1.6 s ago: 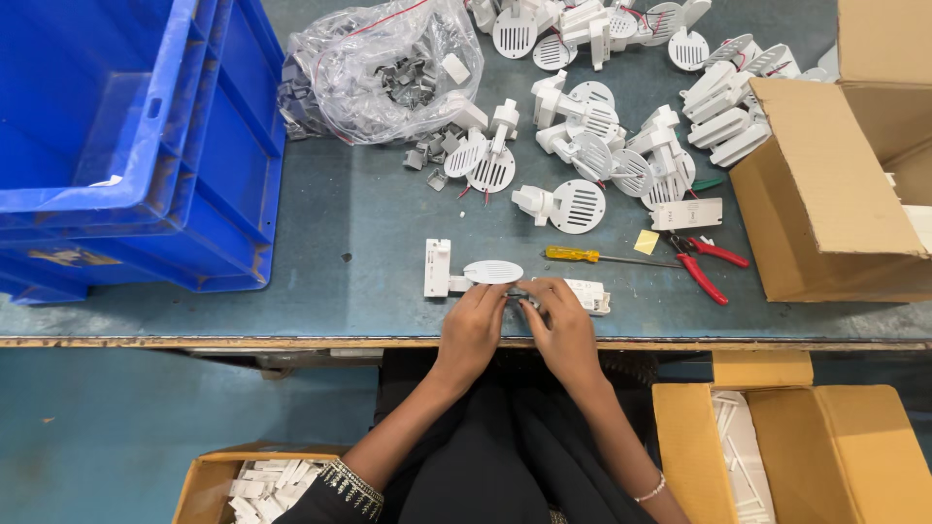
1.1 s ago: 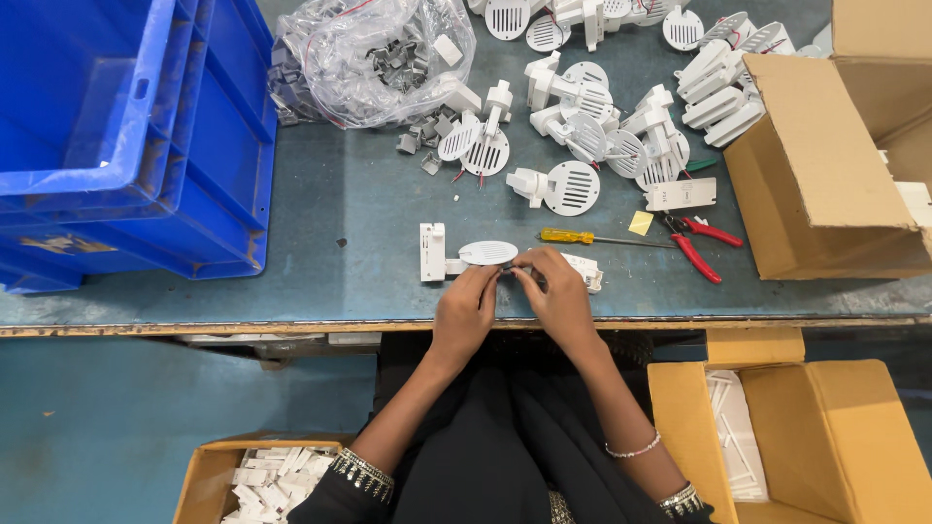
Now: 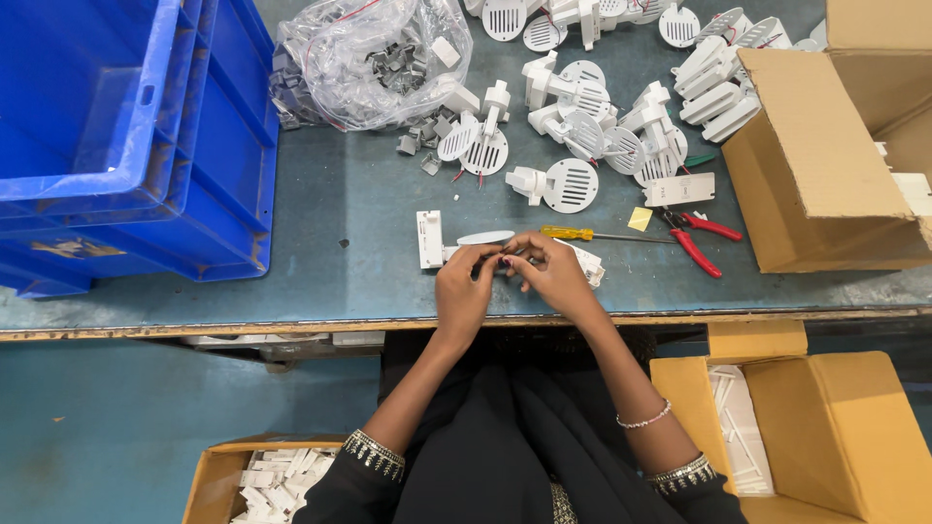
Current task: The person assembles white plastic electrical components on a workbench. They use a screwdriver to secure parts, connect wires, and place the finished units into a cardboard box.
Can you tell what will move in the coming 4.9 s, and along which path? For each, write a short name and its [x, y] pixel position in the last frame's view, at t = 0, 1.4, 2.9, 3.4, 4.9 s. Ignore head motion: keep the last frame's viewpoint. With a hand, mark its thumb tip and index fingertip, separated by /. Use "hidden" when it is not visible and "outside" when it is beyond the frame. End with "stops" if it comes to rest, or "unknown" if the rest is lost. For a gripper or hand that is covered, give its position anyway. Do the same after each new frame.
white track-light fitting with round slotted disc: [454, 245] [443, 219] [460, 241] [457, 242] [453, 243]
white rectangular LED driver: [582, 263] [582, 263] [550, 270] stops
left hand: [495, 257]/[496, 248] [486, 225]/[489, 223] [503, 263]/[499, 258] stops
right hand: [510, 260]/[508, 252] [501, 222]/[502, 220] [544, 290]/[540, 255] [486, 360]/[487, 339] [502, 318]/[506, 290]

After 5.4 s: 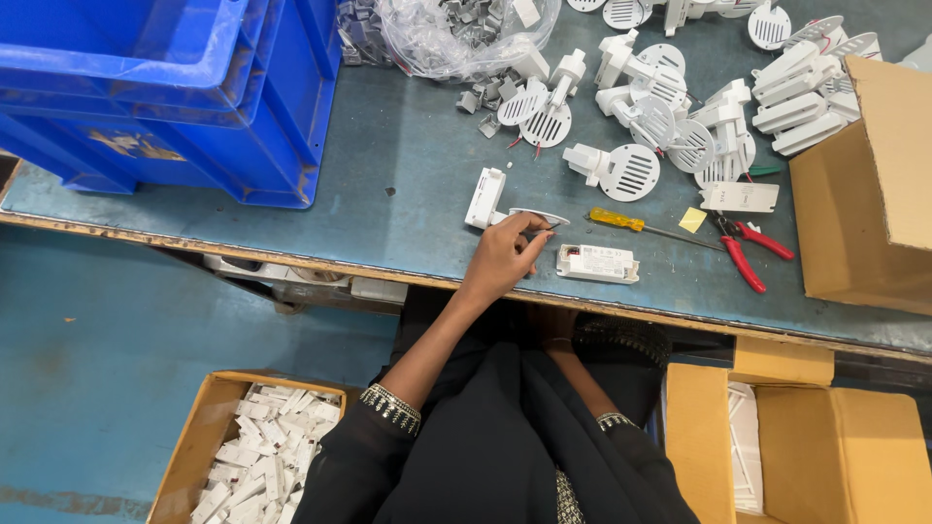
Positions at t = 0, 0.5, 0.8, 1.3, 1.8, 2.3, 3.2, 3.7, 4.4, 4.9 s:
white track-light fitting with round slotted disc: [502, 211] [504, 211] [505, 213] [505, 209] [507, 210] [517, 213] stops
yellow-handled screwdriver: [641, 226] [641, 226] [641, 226] [641, 226] [641, 226] [780, 199] [594, 251] [618, 264] [761, 256] [698, 255]
left hand: [550, 236]/[545, 231] [548, 237]/[545, 231] [550, 239]/[545, 232] [550, 236]/[545, 230] [551, 239]/[545, 236] [557, 244]/[557, 242] [556, 230]/[556, 228] [559, 245]/[558, 232] [563, 249]/[559, 240] [564, 249]/[561, 241]
right hand: [524, 296]/[535, 273] [524, 306]/[538, 279] [522, 299]/[531, 276] [526, 311]/[529, 288] [673, 229]/[677, 210] [756, 210]/[773, 187] [569, 240]/[573, 246] [590, 245]/[574, 242] [902, 251]/[761, 279] [759, 237]/[719, 271]

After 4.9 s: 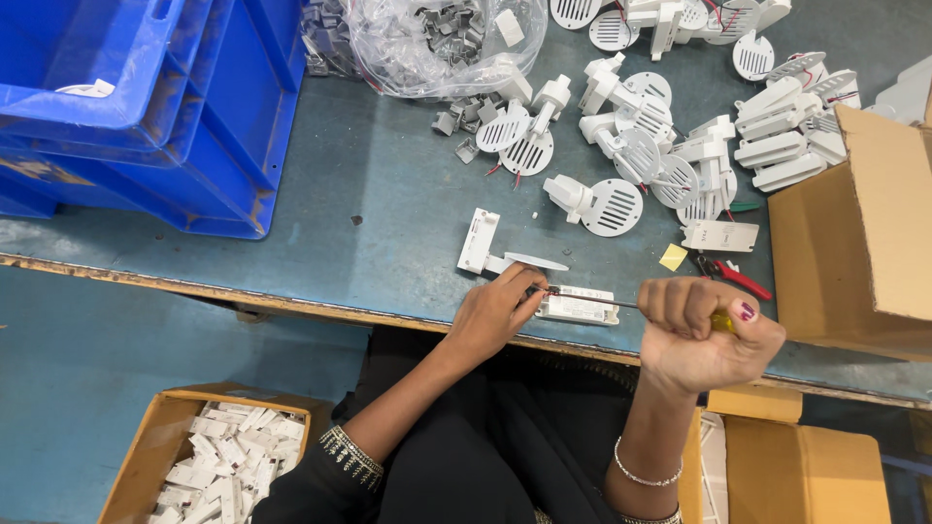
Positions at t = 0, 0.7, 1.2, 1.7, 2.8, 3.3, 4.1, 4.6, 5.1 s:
white track-light fitting with round slotted disc: [497, 255] [497, 256] [498, 255] [499, 254] [520, 241] [520, 241] [539, 233] stops
yellow-handled screwdriver: [684, 314] [621, 324] [627, 330] [650, 317] [674, 304] [663, 297] [677, 299] [664, 296] [669, 297]
right hand: [751, 309]/[706, 337] [578, 320]/[592, 287] [596, 333]/[583, 287] [614, 303]/[624, 301] [760, 276]/[700, 324] [733, 269]/[689, 314] [753, 267]/[706, 312] [726, 265]/[692, 307] [733, 267]/[696, 306]

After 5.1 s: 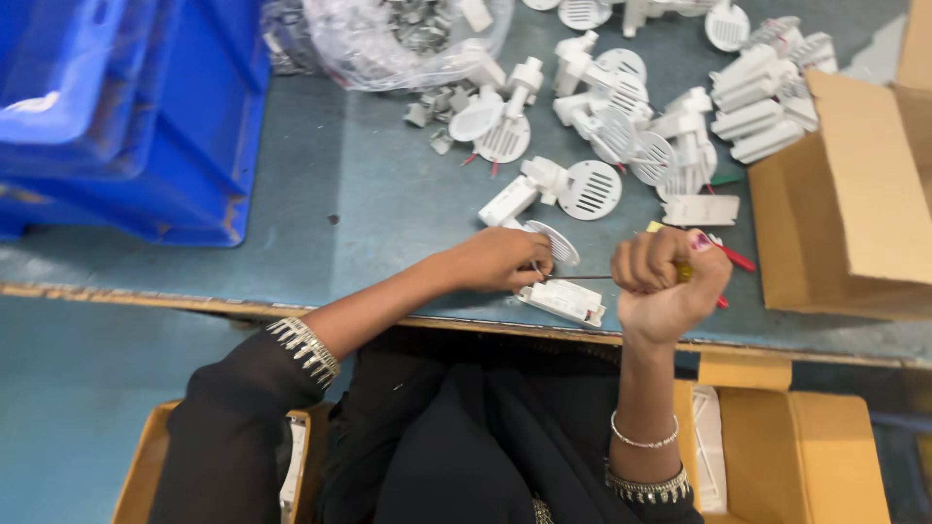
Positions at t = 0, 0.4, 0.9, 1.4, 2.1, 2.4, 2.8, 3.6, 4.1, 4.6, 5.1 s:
yellow-handled screwdriver: [644, 275] [643, 278] [655, 287] [632, 287] [619, 278] [609, 273] [605, 270] [607, 271] [607, 273] [603, 269] [641, 285]
right hand: [706, 240]/[673, 282] [706, 242]/[673, 286] [722, 262]/[685, 299] [684, 259]/[665, 297] [651, 260]/[655, 288] [632, 251]/[638, 283] [629, 246]/[640, 279] [633, 249]/[638, 283] [633, 251]/[639, 284] [626, 246]/[634, 278] [693, 270]/[672, 305]

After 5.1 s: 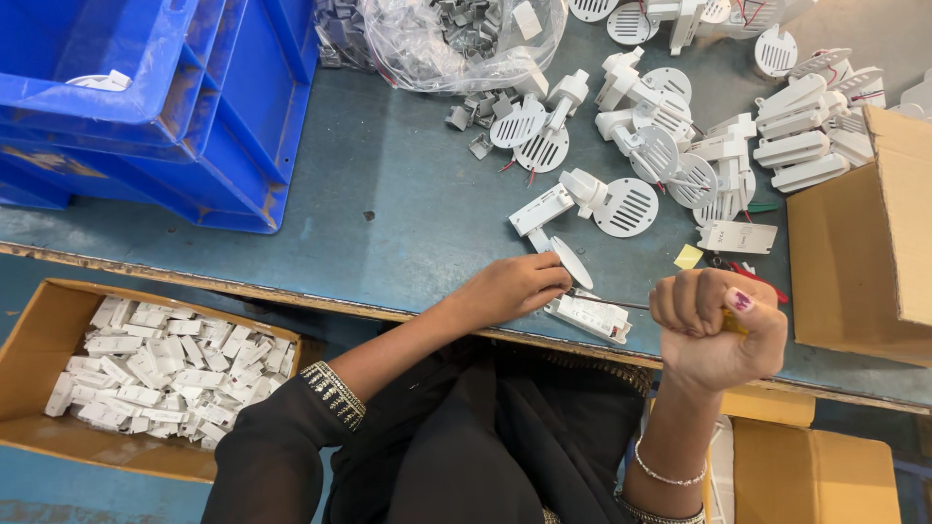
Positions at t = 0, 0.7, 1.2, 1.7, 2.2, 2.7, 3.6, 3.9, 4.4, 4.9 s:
white track-light fitting with round slotted disc: [546, 234] [547, 230] [543, 231] [700, 276] [544, 235] stops
yellow-handled screwdriver: [684, 313] [659, 302] [664, 295] [749, 358] [697, 301] [691, 307] [677, 313] [764, 331] [643, 298] [658, 286]
left hand: [562, 296]/[564, 286] [563, 294]/[566, 284] [562, 294]/[564, 286] [694, 346]/[698, 338] [560, 292]/[564, 284] [562, 292]/[563, 287] [556, 291]/[567, 291] [562, 292]/[568, 290] [556, 293]/[559, 287] [546, 290]/[556, 286]
right hand: [744, 303]/[715, 337] [697, 286]/[692, 317] [714, 270]/[701, 311] [757, 271]/[741, 309] [733, 285]/[723, 321] [731, 288]/[718, 327] [717, 293]/[710, 331] [830, 332]/[792, 361] [607, 285]/[625, 278] [576, 324]/[606, 291]

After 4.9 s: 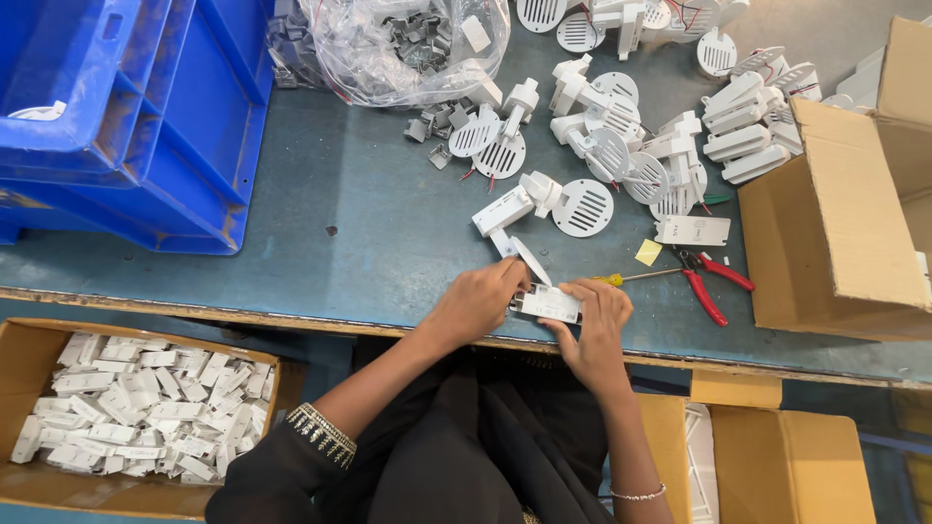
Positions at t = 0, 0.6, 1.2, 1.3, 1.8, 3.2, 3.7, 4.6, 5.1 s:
white track-light fitting with round slotted disc: [507, 236] [486, 254] [482, 259] [482, 259] [479, 260] [487, 244] [488, 243] [482, 241] [475, 262]
white rectangular LED driver: [552, 304] [551, 309] [549, 309] [549, 309] [542, 307] [533, 300] [533, 300] [532, 304] [523, 306]
small grey plastic cap: [440, 157] [440, 157] [431, 159] [500, 289] [522, 297] [522, 285] [520, 287] [531, 292] [516, 299]
left hand: [510, 289]/[518, 284] [483, 268]/[484, 262] [432, 173]/[434, 169] [489, 288]/[495, 287] [501, 317]/[520, 280] [510, 281]/[515, 258] [495, 277]/[514, 256] [512, 285]/[522, 275] [485, 297]/[503, 284]
right hand: [541, 320]/[565, 285] [550, 328]/[563, 295] [590, 326]/[586, 315] [548, 351]/[546, 318] [549, 325]/[559, 298] [528, 300]/[535, 271] [528, 302]/[533, 273] [527, 304]/[534, 278] [525, 307]/[522, 285]

